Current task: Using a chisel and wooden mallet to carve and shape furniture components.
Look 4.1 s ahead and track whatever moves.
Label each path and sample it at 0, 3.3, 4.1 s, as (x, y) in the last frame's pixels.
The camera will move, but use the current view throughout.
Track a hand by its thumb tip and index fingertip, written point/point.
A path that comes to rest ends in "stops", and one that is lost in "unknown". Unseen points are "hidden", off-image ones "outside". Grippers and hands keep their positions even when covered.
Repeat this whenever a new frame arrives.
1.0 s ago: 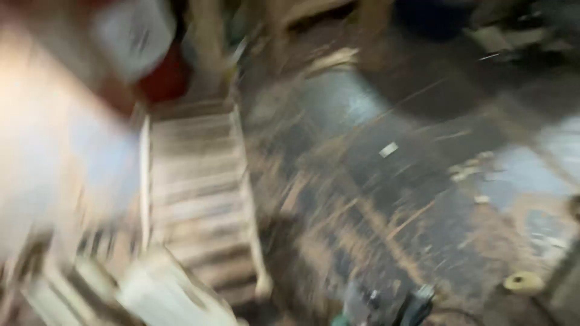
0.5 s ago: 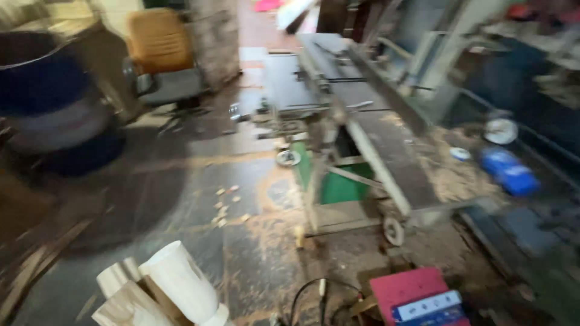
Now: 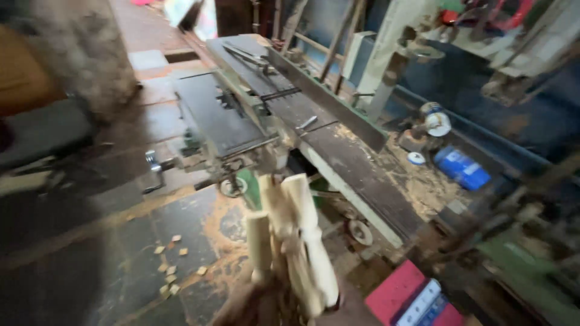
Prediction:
turned wooden leg: (259, 249) (189, 45) (263, 56)
pale white turned wooden leg: (313, 240) (284, 34) (284, 34)
left hand: (277, 287)/(280, 267) (198, 55)/(207, 58) (242, 125)/(245, 128)

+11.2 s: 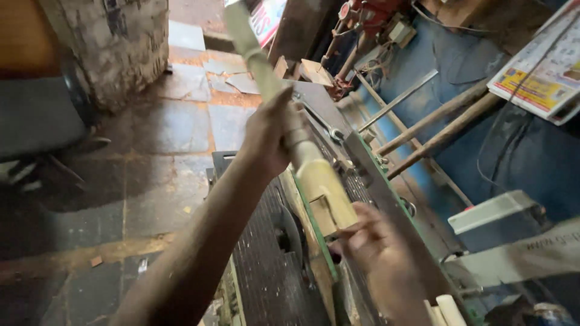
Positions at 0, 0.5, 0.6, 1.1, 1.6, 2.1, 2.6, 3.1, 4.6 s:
turned wooden leg: (288, 118) (283, 222) (281, 228) (281, 269) outside outside outside hidden hidden
left hand: (291, 87)/(297, 100) (283, 194)/(291, 201) (270, 197)/(282, 206) (283, 249)/(288, 254) outside outside outside outside outside
right hand: (356, 234)/(350, 215) outside/(347, 318) outside outside outside outside outside outside unknown

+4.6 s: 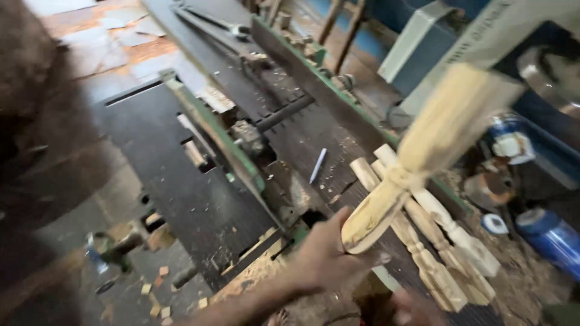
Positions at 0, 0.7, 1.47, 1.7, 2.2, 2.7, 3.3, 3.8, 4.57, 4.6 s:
turned wooden leg: (394, 195) (224, 146) (224, 139) (219, 134) (203, 110) (186, 89) (163, 63) (175, 79) (418, 269) (428, 293)
left hand: (379, 260)/(367, 232) (248, 173)/(231, 145) (250, 163)/(233, 142) (243, 152)/(225, 138) (230, 137)/(208, 120) (218, 117)/(199, 102) (203, 100)/(182, 79) (218, 119)/(194, 93) outside/(398, 312) outside

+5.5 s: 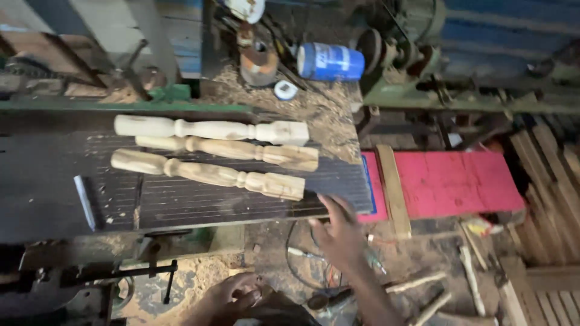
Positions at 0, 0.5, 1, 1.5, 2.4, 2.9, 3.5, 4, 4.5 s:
turned wooden leg: (210, 175) (208, 214) outside outside outside outside outside outside outside
left hand: (257, 294)/(255, 273) (218, 209)/(229, 204) outside outside outside outside outside outside outside
right hand: (317, 222)/(326, 198) (287, 252)/(292, 227) outside outside outside outside outside outside outside

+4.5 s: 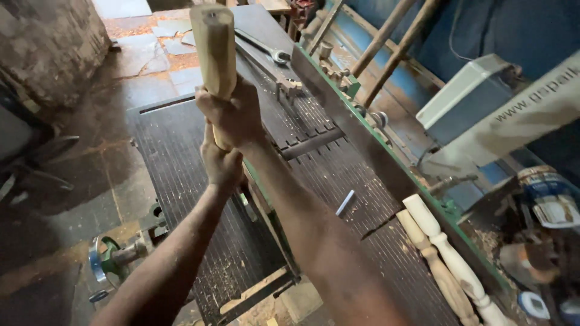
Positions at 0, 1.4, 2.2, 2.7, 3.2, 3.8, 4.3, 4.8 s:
turned wooden leg: (222, 104) outside hidden hidden hidden hidden hidden hidden
turned wooden leg: (441, 276) (441, 276) (386, 312) (258, 226) (226, 153) (243, 159) (239, 145) (234, 137)
left hand: (245, 134)/(222, 110) outside outside (323, 285)/(313, 266) (268, 193)/(245, 166) (269, 189)/(246, 155) (263, 170)/(231, 137) (259, 157)/(227, 128)
right hand: (204, 95)/(207, 93) outside outside outside/(371, 296) (205, 174)/(218, 126) (227, 153)/(232, 115) (220, 131)/(226, 96) (211, 119)/(219, 99)

